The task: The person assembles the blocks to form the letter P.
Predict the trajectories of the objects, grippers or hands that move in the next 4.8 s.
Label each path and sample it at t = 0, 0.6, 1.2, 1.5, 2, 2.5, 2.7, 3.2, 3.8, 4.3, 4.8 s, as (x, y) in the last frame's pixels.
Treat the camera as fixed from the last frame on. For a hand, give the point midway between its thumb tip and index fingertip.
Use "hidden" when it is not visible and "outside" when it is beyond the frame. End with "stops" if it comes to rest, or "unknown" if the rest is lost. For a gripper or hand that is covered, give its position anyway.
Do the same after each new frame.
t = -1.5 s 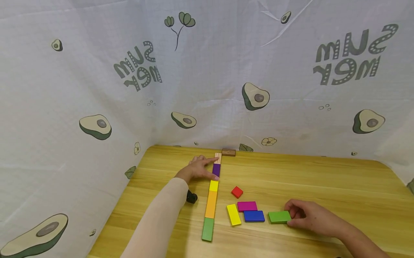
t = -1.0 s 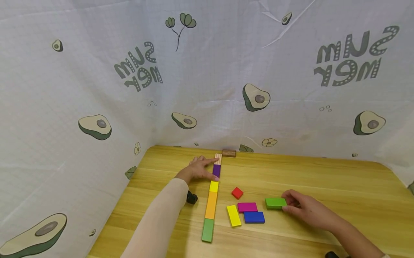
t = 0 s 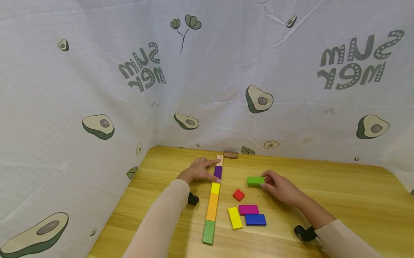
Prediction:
bright green rectangular block: (256, 181) (247, 163) (246, 156) stops
right hand: (270, 183) (261, 164) (260, 157) (261, 157) (260, 156) (260, 156) (260, 156) (259, 157) stops

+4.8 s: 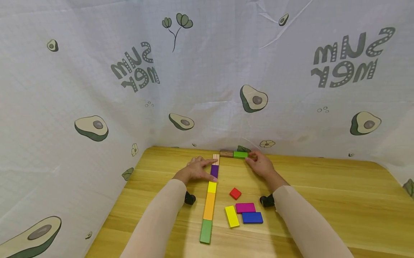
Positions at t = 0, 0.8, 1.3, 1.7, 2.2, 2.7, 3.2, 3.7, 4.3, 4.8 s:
yellow rectangular block: (232, 216) (232, 216) (232, 216) (232, 216) (232, 219) (229, 224) (229, 229) (228, 229) (228, 228) (231, 210)
right hand: (256, 158) (255, 161) (242, 184) (237, 208) (237, 215) (240, 225) (245, 235) (236, 234) (236, 232) (238, 215)

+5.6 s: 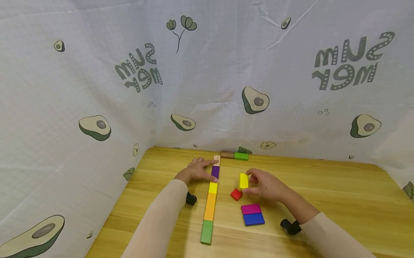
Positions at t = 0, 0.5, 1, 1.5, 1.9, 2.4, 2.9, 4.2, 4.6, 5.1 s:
yellow rectangular block: (244, 181) (252, 167) stops
right hand: (252, 186) (261, 170) (261, 167) (261, 167) (260, 167) (261, 167) (261, 167) (249, 189) (246, 200) (246, 201)

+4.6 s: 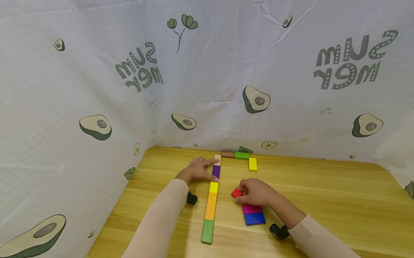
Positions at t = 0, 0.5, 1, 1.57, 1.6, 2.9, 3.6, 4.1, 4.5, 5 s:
small red square block: (237, 193) (237, 194) (231, 186) (224, 179) stops
magenta rectangular block: (252, 209) (252, 209) (252, 209) (252, 209) (252, 209) (252, 209) (252, 209) (249, 203) stops
right hand: (246, 200) (246, 200) (241, 191) (234, 182) (233, 181) (236, 182) (256, 199) (263, 203) stops

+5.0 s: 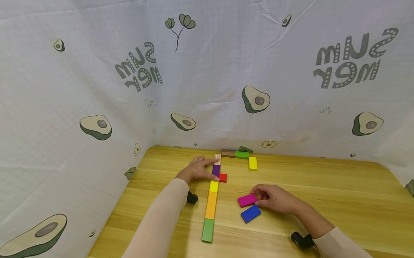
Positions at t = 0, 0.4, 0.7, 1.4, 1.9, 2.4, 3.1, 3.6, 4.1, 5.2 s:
magenta rectangular block: (247, 200) (244, 193) (241, 186) (235, 179) stops
blue rectangular block: (251, 214) (251, 214) (251, 214) (251, 214) (251, 214) (251, 214) (251, 214) (250, 214) (250, 213) (251, 191)
right hand: (261, 201) (257, 195) (254, 189) (249, 183) (248, 182) (248, 183) (254, 194) (263, 215) (258, 219) (261, 198)

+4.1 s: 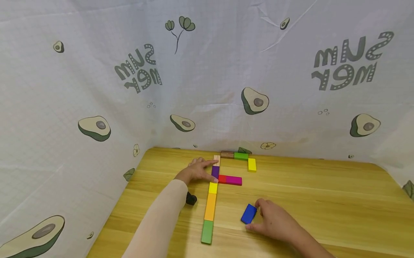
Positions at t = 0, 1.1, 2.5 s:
blue rectangular block: (249, 214) (250, 192) hidden
right hand: (257, 220) (260, 199) unknown

